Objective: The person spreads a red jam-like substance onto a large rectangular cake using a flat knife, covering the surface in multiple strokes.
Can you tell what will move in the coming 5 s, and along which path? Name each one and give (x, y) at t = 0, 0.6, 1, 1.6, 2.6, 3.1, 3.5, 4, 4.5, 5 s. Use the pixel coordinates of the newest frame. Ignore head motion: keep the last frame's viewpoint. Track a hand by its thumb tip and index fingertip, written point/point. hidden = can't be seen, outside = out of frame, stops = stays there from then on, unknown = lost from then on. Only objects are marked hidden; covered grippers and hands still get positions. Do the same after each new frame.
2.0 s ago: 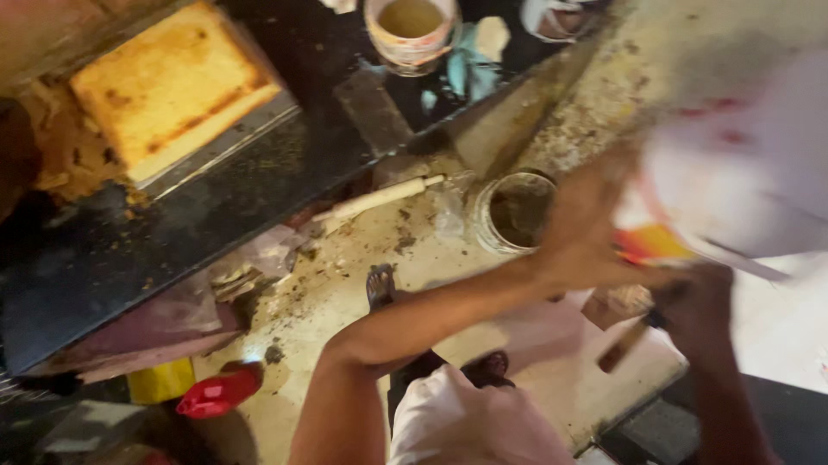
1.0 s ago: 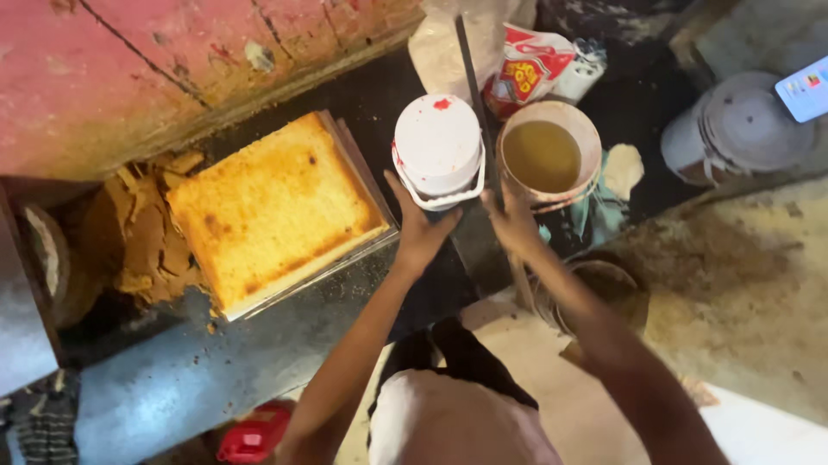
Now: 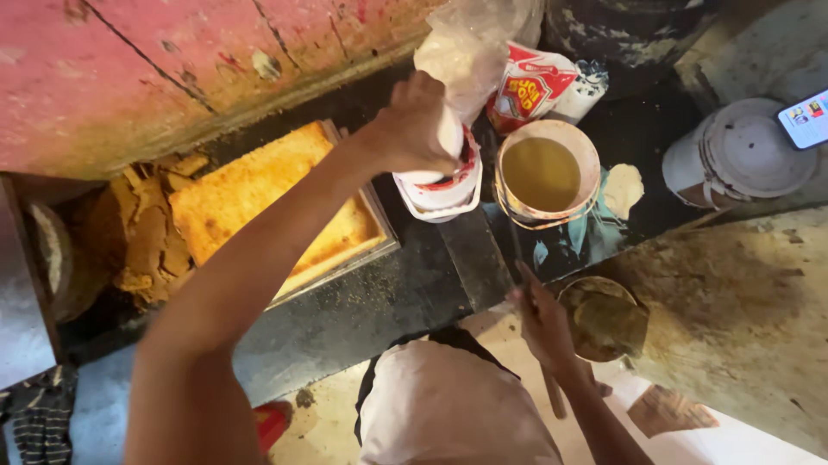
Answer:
white plastic jam tub: (440, 178) (440, 178) (440, 178) (428, 169) (380, 152) (380, 152) (380, 152) (400, 148) (386, 145) (381, 139)
round white tub lid: (440, 139) (389, 88) stops
long flat knife with wooden handle: (524, 274) (545, 226) (572, 144) (500, 179) (389, 192) (343, 236) (472, 134) (476, 146) (500, 156) (348, 227)
left hand: (447, 165)/(436, 97) (353, 124)/(332, 100) (383, 236)/(365, 207) (462, 203)/(379, 160) (210, 266)/(163, 243) (207, 264)/(172, 236) (369, 220)/(348, 175) (413, 196)/(376, 160) (381, 190)/(353, 161) (121, 280)/(96, 264)
right hand: (519, 291)/(522, 262) (573, 268)/(572, 236) (488, 163)/(480, 156) (504, 187)/(488, 165) (411, 226)/(400, 197) (366, 253)/(356, 225) (498, 151)/(484, 131) (479, 160)/(466, 143) (517, 175)/(509, 151) (381, 239)/(345, 213)

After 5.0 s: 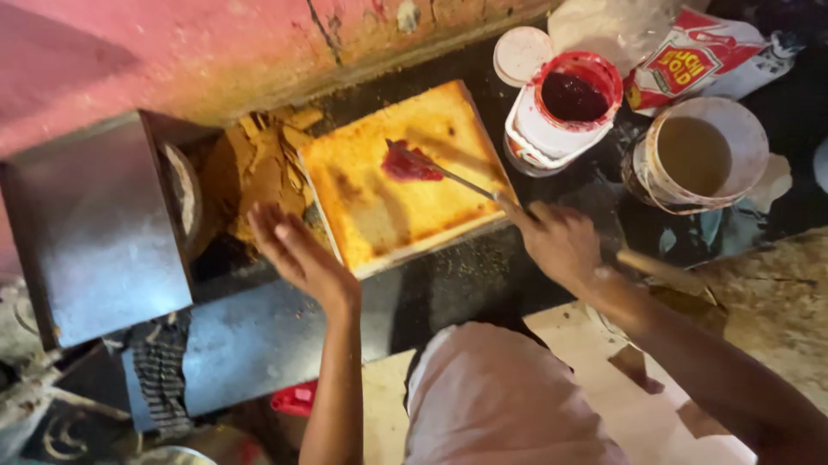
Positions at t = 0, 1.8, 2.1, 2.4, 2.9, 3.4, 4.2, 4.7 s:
white plastic jam tub: (563, 116) (563, 116) (563, 116) (563, 116) (569, 124) (584, 115) (565, 102) (565, 102)
long flat knife with wooden handle: (505, 204) (681, 137) (496, 202) (539, 196) (629, 105) (666, 120) (573, 153) (653, 132)
left hand: (284, 232)/(253, 212) (455, 179)/(440, 152) (302, 210)/(285, 186) (312, 206)/(303, 178) (551, 172)/(522, 136) (562, 171)/(526, 126) (354, 196)/(328, 168) (411, 213)/(407, 186)
right hand: (538, 221)/(507, 189) (706, 172)/(698, 138) (534, 221)/(514, 189) (568, 215)/(561, 183) (647, 114)/(624, 102) (671, 131)/(648, 110) (604, 187)/(596, 154) (674, 188)/(664, 155)

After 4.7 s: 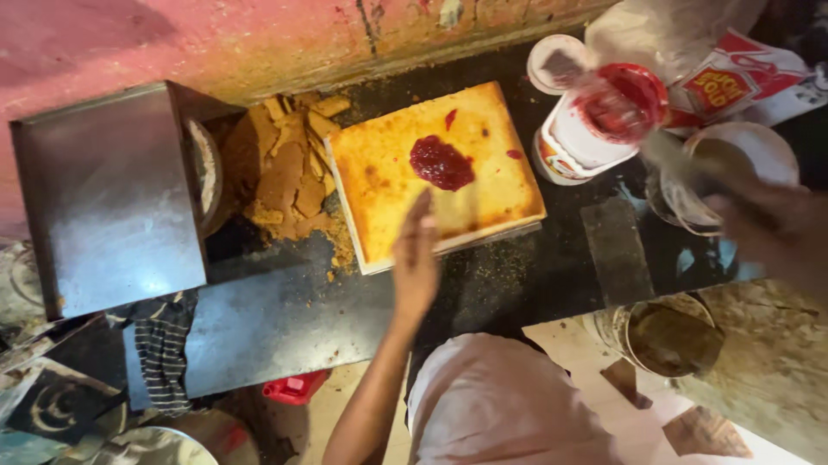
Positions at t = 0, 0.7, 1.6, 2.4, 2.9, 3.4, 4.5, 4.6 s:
white plastic jam tub: (598, 125) (594, 138) (578, 130) stops
long flat knife with wooden handle: (679, 161) (662, 146) (512, 200) (545, 183) (464, 234) (499, 206) (442, 237) (480, 207)
left hand: (429, 223)/(425, 194) (590, 192)/(552, 149) (323, 268)/(298, 229) (404, 247)/(393, 214) (264, 292)/(246, 270) (295, 286)/(282, 262) stops
right hand: (697, 218)/(688, 184) (679, 163)/(664, 144) (543, 219)/(519, 186) (587, 230)/(569, 193) (481, 262)/(469, 233) (495, 245)/(494, 216) (449, 264)/(459, 248) (484, 246)/(487, 228)

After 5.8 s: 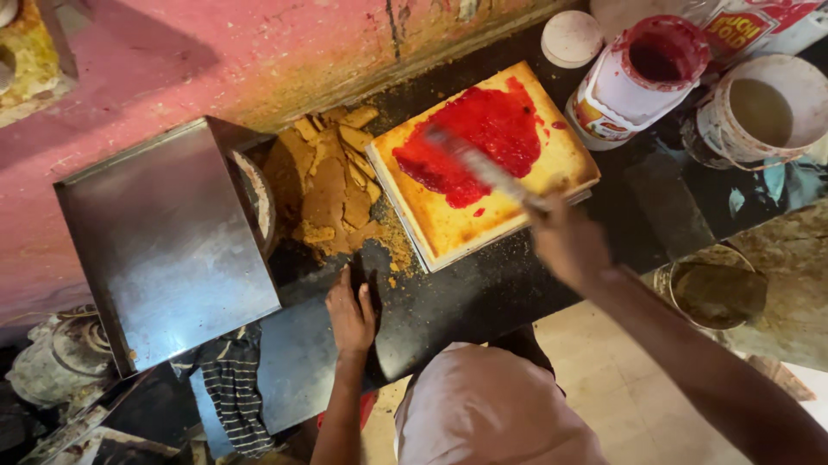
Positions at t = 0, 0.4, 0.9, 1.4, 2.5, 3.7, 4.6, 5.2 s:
long flat knife with wooden handle: (517, 194) (530, 160) (498, 182) (567, 163) (477, 230) (463, 203) (561, 202) (548, 193)
left hand: (364, 286)/(344, 266) (364, 287)/(345, 267) (363, 287)/(343, 265) (363, 284)/(344, 264) (373, 274)/(355, 253) (373, 271)/(355, 250) (373, 274)/(353, 254) (362, 272)/(346, 251)
right hand: (530, 221)/(534, 206) (539, 191)/(532, 179) (509, 203)/(508, 184) (584, 187)/(570, 170) (505, 259)/(489, 238) (488, 230)/(473, 206) (588, 234)/(566, 221) (552, 230)/(545, 205)

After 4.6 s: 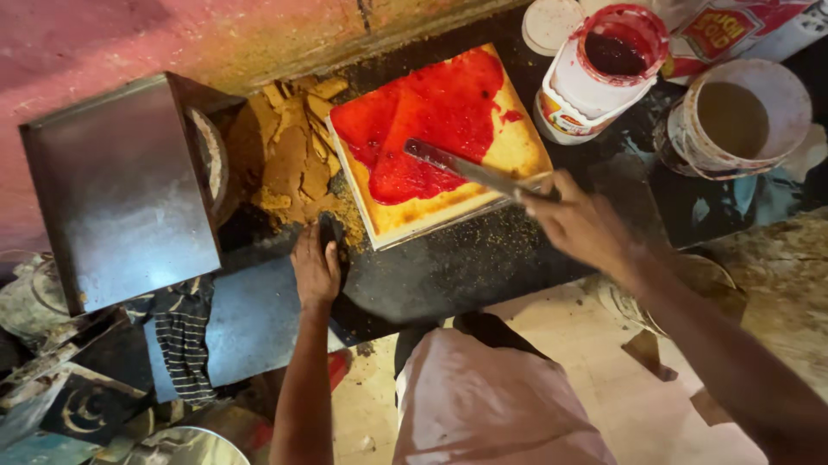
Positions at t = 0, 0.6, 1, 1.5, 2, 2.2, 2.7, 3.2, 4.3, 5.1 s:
long flat knife with wooden handle: (507, 186) (496, 176) (484, 178) (501, 148) (519, 128) (509, 137) (525, 126) (524, 172) (417, 250) (496, 193)
right hand: (531, 221)/(510, 205) (496, 213)/(492, 188) (491, 211)/(484, 191) (511, 176)/(504, 156) (521, 161)/(515, 143) (513, 162)/(506, 142) (532, 162)/(530, 137) (535, 206)/(525, 187) (423, 292)/(418, 265) (498, 227)/(496, 208)

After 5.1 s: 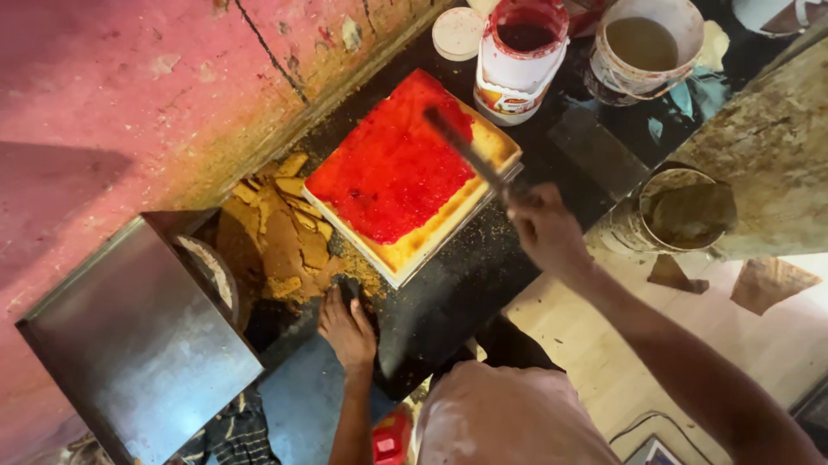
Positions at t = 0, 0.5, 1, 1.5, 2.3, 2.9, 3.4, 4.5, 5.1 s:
long flat knife with wooden handle: (499, 186) (454, 257) (481, 268) (448, 281) (537, 149) (553, 29) (641, 56) (510, 234) (543, 211)
right hand: (516, 214)/(506, 199) (488, 276)/(471, 259) (525, 283)/(506, 272) (472, 302)/(472, 286) (579, 191)/(556, 187) (581, 28)/(560, 19) (675, 70)/(658, 53) (526, 266)/(513, 242) (551, 241)/(543, 219)

